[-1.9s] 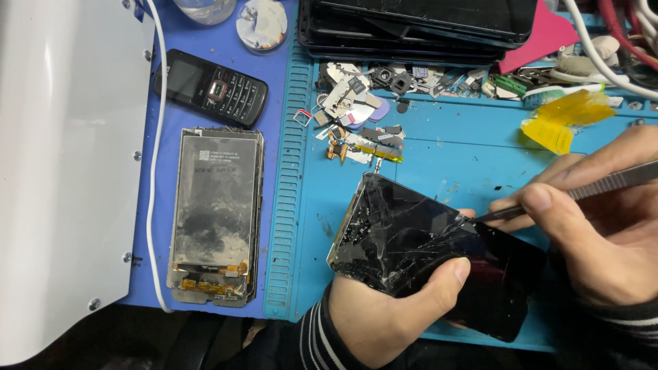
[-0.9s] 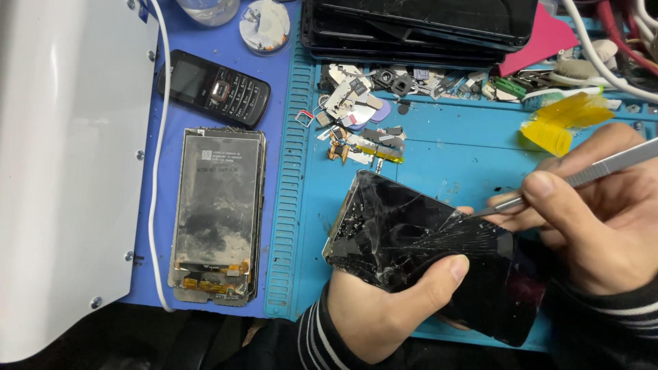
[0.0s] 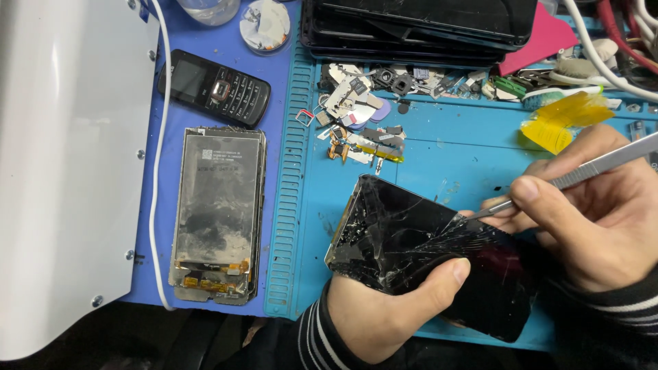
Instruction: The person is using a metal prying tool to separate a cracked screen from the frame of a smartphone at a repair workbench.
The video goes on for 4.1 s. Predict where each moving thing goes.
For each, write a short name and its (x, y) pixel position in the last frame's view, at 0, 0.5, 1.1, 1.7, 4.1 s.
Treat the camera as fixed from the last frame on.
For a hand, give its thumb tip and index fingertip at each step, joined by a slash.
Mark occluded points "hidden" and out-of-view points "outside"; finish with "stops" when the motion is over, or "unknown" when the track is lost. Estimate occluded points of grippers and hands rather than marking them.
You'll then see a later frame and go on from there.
metal scalpel prying tool: (574, 177) (567, 175) (588, 173) (570, 182) (610, 152)
left hand: (458, 272)/(460, 232) (454, 270)/(475, 233) (453, 265)/(460, 221) (454, 273)/(453, 212) (451, 280)/(446, 213)
right hand: (525, 188)/(552, 174) (526, 190)/(541, 172) (560, 178)/(573, 162) (529, 186)/(550, 173) (520, 167)/(544, 158)

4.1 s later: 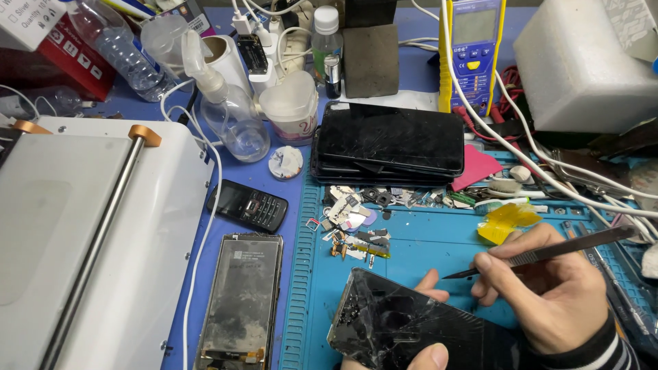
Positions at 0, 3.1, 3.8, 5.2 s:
cracked black smartphone screen: (422, 331) (416, 362) outside (412, 331)
metal scalpel prying tool: (540, 254) (536, 247) (513, 233) (515, 273)
left hand: (438, 348)/(435, 301) outside/(462, 346) outside/(469, 353) (424, 343)/(417, 301)
right hand: (484, 266)/(499, 258) (486, 271)/(465, 272) (480, 257)/(477, 276) (498, 279)/(499, 262)

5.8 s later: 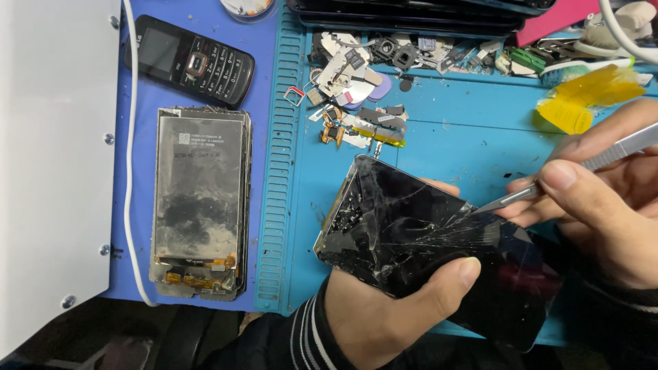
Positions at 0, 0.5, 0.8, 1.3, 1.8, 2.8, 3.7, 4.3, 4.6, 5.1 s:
cracked black smartphone screen: (438, 251) (434, 243) (434, 249) (439, 255) (440, 257) (441, 260) (439, 253) (441, 265) (441, 262) (441, 257)
metal scalpel prying tool: (590, 165) (592, 179) (586, 165) (574, 158) (574, 157) (567, 151) (591, 175) (574, 157) (572, 154) (595, 152)
left hand: (462, 271)/(454, 205) (467, 271)/(453, 213) (465, 278)/(460, 236) (465, 278)/(469, 239) (466, 284)/(477, 244) (466, 280)/(487, 232) (467, 278)/(474, 253) (465, 282)/(480, 249) (469, 280)/(468, 253) (461, 272)/(461, 231)
right hand: (563, 168)/(575, 141) (562, 174)/(552, 160) (546, 171)/(563, 150) (535, 174)/(543, 167) (536, 174)/(540, 171) (531, 176)/(531, 169) (551, 186)/(578, 155) (528, 185)/(539, 172) (530, 184)/(537, 175) (566, 163)/(569, 142)

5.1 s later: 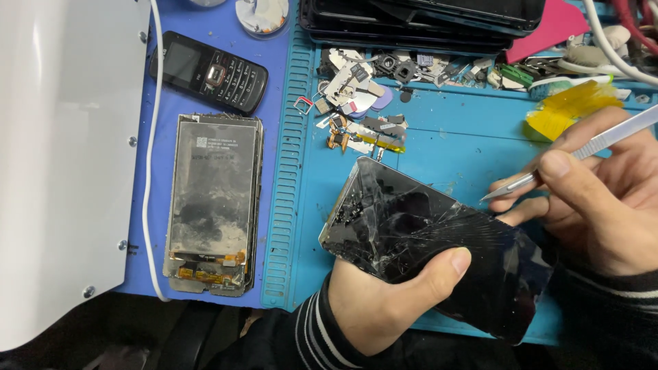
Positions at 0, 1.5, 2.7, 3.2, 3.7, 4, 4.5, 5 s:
cracked black smartphone screen: (437, 249) (451, 280) (437, 261) (435, 253) (435, 244) stops
metal scalpel prying tool: (582, 153) (584, 154) (579, 176) (582, 147) (577, 169) (571, 171) stops
left hand: (456, 262)/(456, 224) (461, 303)/(459, 281) (449, 273)/(446, 217) (455, 270)/(454, 246) (455, 265)/(465, 240) (460, 264)/(500, 212) (454, 267)/(461, 234) (458, 269)/(464, 228)
right hand: (555, 163)/(558, 144) (518, 163)/(516, 170) (517, 180)/(493, 167) (570, 147)/(552, 141) (550, 176)/(567, 150) (543, 179)/(556, 150) (547, 179)/(561, 151) (548, 179)/(565, 148)

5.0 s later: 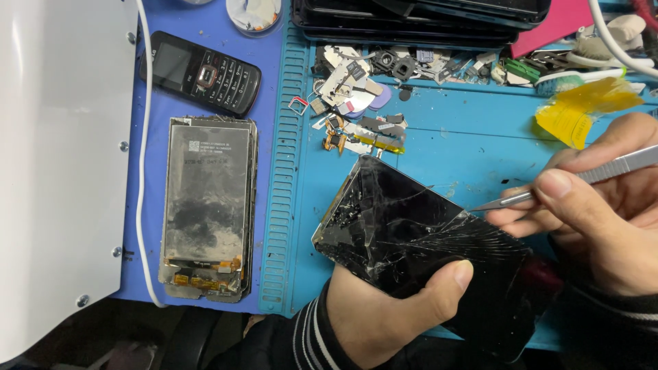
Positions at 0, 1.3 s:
left hand: (458, 282)/(466, 238) (458, 278)/(454, 220)

